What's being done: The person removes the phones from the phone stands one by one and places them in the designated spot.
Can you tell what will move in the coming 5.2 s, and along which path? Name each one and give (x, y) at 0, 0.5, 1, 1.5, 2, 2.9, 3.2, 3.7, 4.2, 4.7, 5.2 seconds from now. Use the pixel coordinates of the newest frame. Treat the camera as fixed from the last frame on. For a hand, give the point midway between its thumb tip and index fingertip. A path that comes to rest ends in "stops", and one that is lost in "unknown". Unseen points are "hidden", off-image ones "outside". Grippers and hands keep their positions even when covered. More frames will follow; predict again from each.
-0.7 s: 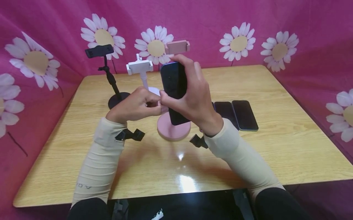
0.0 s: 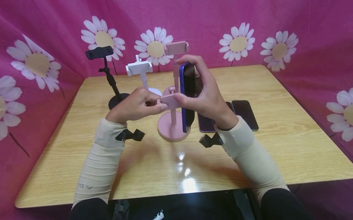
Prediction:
black smartphone with blue edges: (188, 97) (179, 99) (170, 105) (194, 98) (254, 93) (265, 110) (265, 112) (262, 114) stops
pink phone stand: (173, 116) (172, 116) (173, 116) (174, 115) (174, 115) (173, 114) (173, 115) (173, 115) (170, 115) (147, 118) (134, 115)
left hand: (163, 111) (161, 110) (166, 109) (164, 110) (165, 110) (165, 110) (165, 110) (165, 109) (161, 108) (131, 111) (108, 107)
right hand: (179, 80) (170, 87) (159, 97) (186, 85) (246, 81) (256, 101) (258, 104) stops

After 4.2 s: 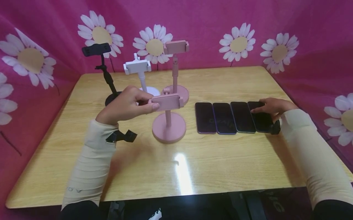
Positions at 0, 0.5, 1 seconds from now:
pink phone stand: (168, 117) (144, 119) (131, 115)
left hand: (159, 109) (128, 111) (104, 106)

